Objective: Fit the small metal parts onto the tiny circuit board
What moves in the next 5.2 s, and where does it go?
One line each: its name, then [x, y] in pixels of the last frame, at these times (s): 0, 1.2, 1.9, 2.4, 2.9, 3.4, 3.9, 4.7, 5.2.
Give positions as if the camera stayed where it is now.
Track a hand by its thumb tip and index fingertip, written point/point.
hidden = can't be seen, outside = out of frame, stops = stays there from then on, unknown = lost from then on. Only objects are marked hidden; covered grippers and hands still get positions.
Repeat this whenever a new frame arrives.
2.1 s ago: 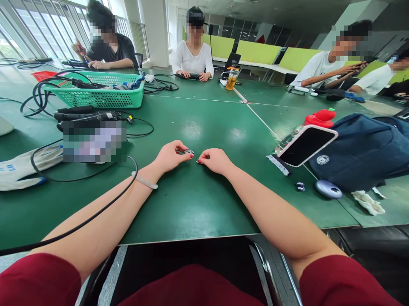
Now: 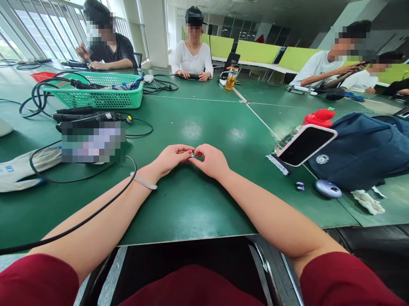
left hand: [196, 154]/[196, 151] [141, 144]/[142, 142] [175, 147]/[179, 147] [191, 153]/[195, 155] [187, 149]/[190, 156] [189, 155]/[194, 150] [190, 157]/[196, 149] [193, 160]/[198, 147] [192, 160]/[198, 147]
right hand: [190, 159]/[195, 159] [194, 154]/[197, 159] [192, 164]/[192, 164] [194, 166]/[193, 164] [198, 157]/[198, 153] [196, 151]/[198, 155] [194, 156]/[197, 152] [194, 155]/[195, 143] [194, 155]/[194, 140]

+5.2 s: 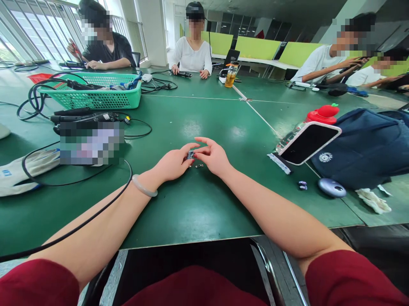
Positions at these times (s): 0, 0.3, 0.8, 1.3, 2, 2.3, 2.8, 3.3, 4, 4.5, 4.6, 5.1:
tiny circuit board: [191, 155] [191, 154] [191, 154] [191, 154] [187, 152] [183, 148] [184, 148] [190, 155] stops
left hand: [192, 160]/[197, 146] [194, 160]/[198, 144] [193, 160]/[197, 145] [192, 160]/[199, 147] [190, 154]/[195, 152] [187, 150]/[191, 150] [184, 149]/[191, 145] [190, 158]/[191, 152] [193, 161]/[190, 156] [191, 156]/[189, 152] stops
right hand: [194, 155]/[194, 139] [195, 153]/[194, 139] [196, 154]/[194, 140] [195, 156]/[195, 139] [199, 163]/[196, 155] [204, 165]/[203, 165] [201, 162]/[204, 165] [204, 155]/[203, 159] [193, 155]/[192, 158] [194, 162]/[193, 163] [192, 165]/[191, 164] [198, 156]/[195, 160]

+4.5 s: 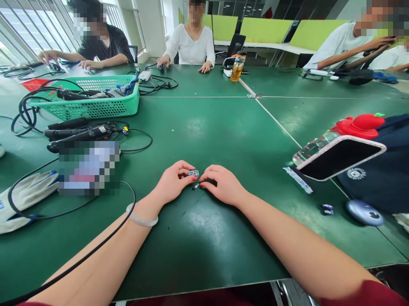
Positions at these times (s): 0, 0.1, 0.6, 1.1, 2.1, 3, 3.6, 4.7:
small silver metal part: hidden hidden hidden hidden hidden [203, 185] [203, 185] [204, 176]
left hand: [197, 178]/[194, 172] [196, 176]/[193, 171] [197, 179]/[195, 172] [201, 185]/[199, 179] [196, 176]/[193, 169] [199, 179]/[193, 175] [197, 175]/[193, 171] [197, 176]/[191, 170]
right hand: [200, 183]/[200, 184] [198, 186]/[197, 184] [205, 177]/[202, 182] [201, 178]/[198, 181] [197, 186]/[196, 189] [201, 176]/[196, 175] [205, 184]/[205, 184] [209, 174]/[209, 178]

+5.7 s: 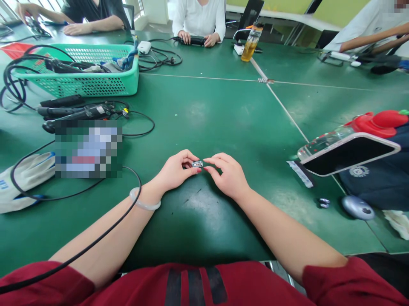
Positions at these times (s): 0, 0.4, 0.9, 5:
left hand: [202, 170]/[197, 163] [201, 169]/[200, 161] [200, 167]/[199, 161] [178, 167]/[165, 169]
right hand: [206, 166]/[203, 162] [202, 167]/[201, 164] [196, 170]/[197, 167] unknown

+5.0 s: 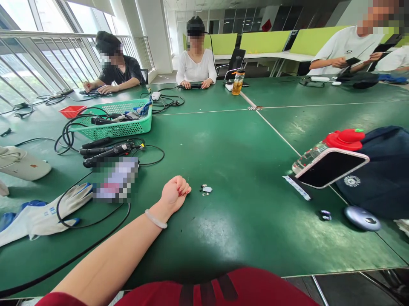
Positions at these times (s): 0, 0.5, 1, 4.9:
left hand: [186, 188]/[176, 190] [184, 185]/[174, 188] [187, 185]/[177, 189] [194, 189]/[191, 187]

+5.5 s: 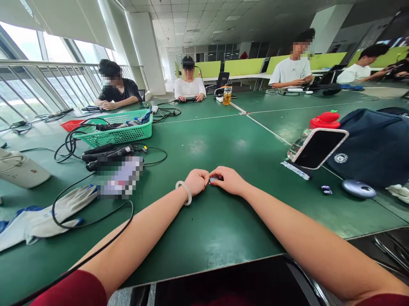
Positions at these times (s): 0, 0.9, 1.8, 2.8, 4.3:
tiny circuit board: [212, 179] [216, 180] [214, 175] [199, 173] [211, 175]
left hand: [203, 184]/[205, 185] [204, 185]/[209, 185] [202, 181]/[207, 173] [203, 177]/[207, 167] [215, 179]/[213, 170]
right hand: [212, 183]/[209, 179] [218, 172]/[214, 171] [213, 177]/[211, 175] [211, 180]/[204, 177] [211, 174]/[213, 175]

